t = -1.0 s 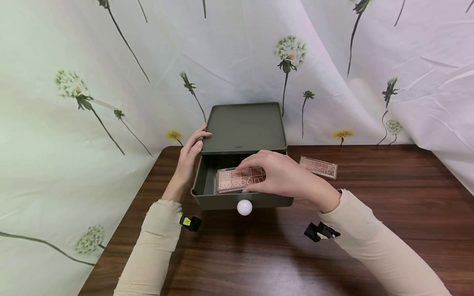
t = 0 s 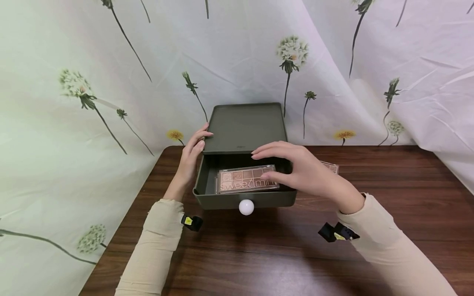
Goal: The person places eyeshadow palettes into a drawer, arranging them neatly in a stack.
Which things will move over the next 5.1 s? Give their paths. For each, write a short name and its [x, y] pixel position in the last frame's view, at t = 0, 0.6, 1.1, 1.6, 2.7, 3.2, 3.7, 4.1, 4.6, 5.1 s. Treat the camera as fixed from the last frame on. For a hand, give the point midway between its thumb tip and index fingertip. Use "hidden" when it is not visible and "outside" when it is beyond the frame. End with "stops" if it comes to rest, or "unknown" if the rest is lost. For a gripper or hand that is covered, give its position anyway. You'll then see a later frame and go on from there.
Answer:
clear-cased eyeshadow palette: [330, 167] [330, 167] [330, 167] [330, 167] [317, 166] [316, 167] [318, 168] [318, 168] [317, 171] [319, 173]
right hand: [248, 169] [288, 159] [303, 163] [307, 166] [305, 166] [304, 167] [307, 168] [308, 168] [307, 170] [308, 174]

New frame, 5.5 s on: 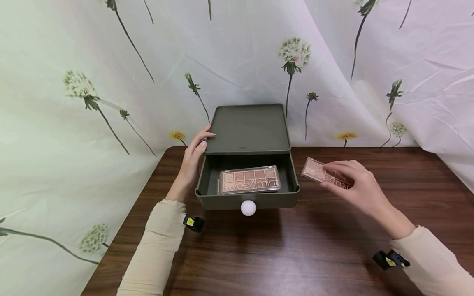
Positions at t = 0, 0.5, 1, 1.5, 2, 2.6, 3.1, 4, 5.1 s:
clear-cased eyeshadow palette: [327, 174] [327, 172] [310, 172] [280, 171] [257, 173] [251, 175] stops
right hand: [314, 176] [314, 176] [294, 175] [264, 177] [240, 179] [233, 182] [237, 176] [240, 214] [237, 209]

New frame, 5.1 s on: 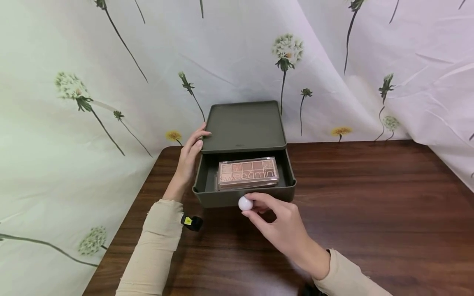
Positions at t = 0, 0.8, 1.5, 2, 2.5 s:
dark green drawer with white knob: [244, 180] [243, 173] [243, 167] [242, 164] [243, 161]
right hand: [235, 206] [234, 196] [233, 184] [232, 176] [233, 170]

